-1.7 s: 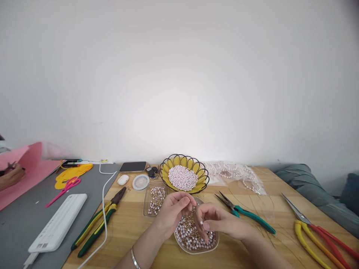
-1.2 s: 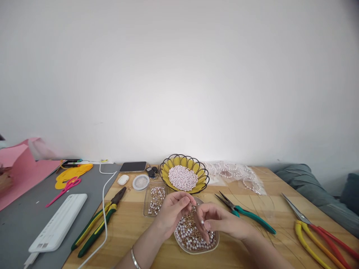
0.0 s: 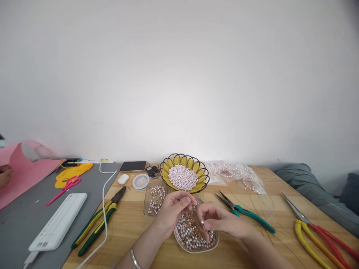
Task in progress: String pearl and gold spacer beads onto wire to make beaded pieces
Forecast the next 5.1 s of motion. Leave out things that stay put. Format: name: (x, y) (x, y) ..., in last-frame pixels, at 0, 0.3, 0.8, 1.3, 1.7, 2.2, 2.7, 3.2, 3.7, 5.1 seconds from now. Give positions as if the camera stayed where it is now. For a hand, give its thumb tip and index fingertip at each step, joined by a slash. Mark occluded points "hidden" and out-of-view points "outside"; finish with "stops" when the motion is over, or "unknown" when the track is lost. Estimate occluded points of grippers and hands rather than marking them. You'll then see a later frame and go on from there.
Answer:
wire strung with pearl and gold beads: (202, 222) (202, 221) (202, 221) (202, 222) (202, 221) (201, 218) (195, 202) (203, 198) (196, 204) (203, 228)
left hand: (194, 198)/(195, 203) (194, 198)/(195, 203) (193, 197)/(194, 203) (193, 197)/(194, 203) (193, 198)/(194, 203) (193, 196)/(193, 206) (183, 189)/(191, 195) (187, 212)/(194, 208) (192, 212)/(194, 213) (196, 208)/(195, 204)
right hand: (202, 227)/(205, 227) (201, 224)/(204, 225) (201, 225)/(204, 226) (202, 226)/(205, 227) (201, 225)/(204, 226) (201, 222)/(203, 224) (194, 203)/(196, 208) (204, 198)/(203, 203) (198, 205)/(200, 212) (199, 230)/(206, 232)

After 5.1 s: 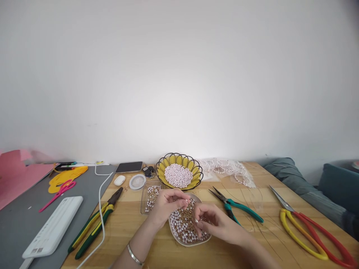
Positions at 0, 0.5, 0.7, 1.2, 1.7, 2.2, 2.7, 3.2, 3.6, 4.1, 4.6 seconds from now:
wire strung with pearl and gold beads: (197, 221) (199, 225) (200, 226) (201, 228) (202, 229) (201, 222) (200, 197) (199, 193) (198, 195) (197, 197) (195, 202)
left hand: (190, 203)/(189, 200) (194, 208)/(191, 204) (193, 208)/(191, 204) (194, 208)/(192, 204) (194, 209)/(194, 206) (193, 213)/(192, 209) (187, 197)/(191, 194) (186, 212)/(192, 214) (183, 210)/(190, 207) (185, 212)/(190, 208) (187, 209)/(192, 206)
right hand: (193, 224)/(200, 225) (196, 230)/(201, 230) (199, 230)/(203, 231) (198, 233)/(203, 233) (200, 233)/(204, 232) (200, 226)/(203, 227) (201, 198)/(200, 203) (200, 194)/(201, 199) (198, 198)/(199, 202) (197, 199)/(199, 203) (196, 203)/(197, 207)

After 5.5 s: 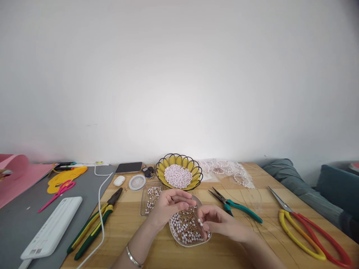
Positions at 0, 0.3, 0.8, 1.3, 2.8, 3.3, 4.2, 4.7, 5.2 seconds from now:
wire strung with pearl and gold beads: (200, 222) (200, 221) (201, 216) (197, 214) (198, 216) (198, 213) (200, 213) (202, 217) (201, 217)
left hand: (191, 206)/(190, 198) (192, 206)/(190, 197) (191, 207)/(192, 195) (192, 206)/(193, 193) (190, 199)/(188, 198) (190, 201)/(189, 200) (188, 198)/(189, 198) (189, 201)/(187, 199) (191, 203)/(189, 201)
right hand: (201, 228)/(202, 229) (200, 227)/(201, 227) (199, 219)/(201, 223) (197, 215)/(198, 218) (198, 219)/(200, 221) (197, 214)/(199, 218) (199, 216)/(200, 218) (201, 221)/(204, 223) (201, 222)/(202, 223)

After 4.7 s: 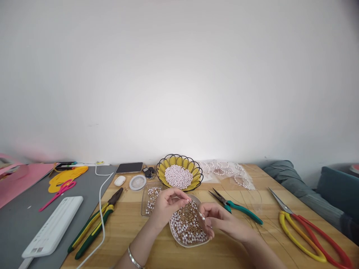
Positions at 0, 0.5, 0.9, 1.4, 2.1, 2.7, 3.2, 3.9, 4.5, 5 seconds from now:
wire strung with pearl and gold beads: (203, 217) (202, 218) (201, 217) (202, 217) (203, 219) (202, 220) (202, 218) (201, 201) (201, 197) (200, 197)
left hand: (190, 201)/(188, 200) (192, 204)/(190, 202) (192, 204)/(189, 201) (192, 206)/(189, 203) (192, 208)/(191, 207) (194, 207)/(192, 206) (193, 206)/(191, 206) (187, 207)/(189, 211) (187, 215)/(195, 213) (188, 215)/(194, 218)
right hand: (202, 222)/(205, 224) (201, 222)/(202, 224) (200, 222)/(202, 224) (201, 220)/(203, 224) (201, 222)/(204, 226) (202, 225)/(203, 226) (200, 221)/(202, 224) (202, 203)/(201, 208) (202, 199)/(201, 203) (201, 198)/(200, 204)

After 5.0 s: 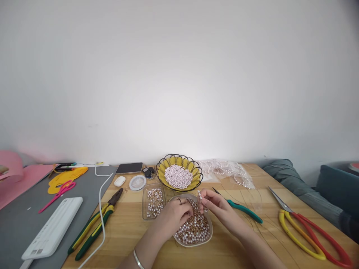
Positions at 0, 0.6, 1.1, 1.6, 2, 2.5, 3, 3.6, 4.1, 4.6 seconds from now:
wire strung with pearl and gold beads: (200, 197) (200, 197) (202, 208) (203, 222) (203, 220) (204, 221) (202, 217) (203, 206) (203, 205) (201, 209)
left hand: (188, 215)/(194, 218) (184, 213)/(191, 213) (192, 200)/(189, 198) (192, 204)/(187, 198) (192, 203)/(189, 199) (192, 203)/(190, 200) (192, 203)/(191, 200) (189, 209)/(195, 208) (185, 213)/(192, 213) (193, 201)/(192, 201)
right hand: (200, 198)/(200, 203) (201, 199)/(200, 204) (201, 210)/(202, 215) (205, 226)/(205, 229) (204, 225)/(204, 226) (205, 224)/(204, 226) (202, 220)/(204, 224) (204, 209)/(204, 214) (203, 208)/(204, 213) (202, 213)/(203, 217)

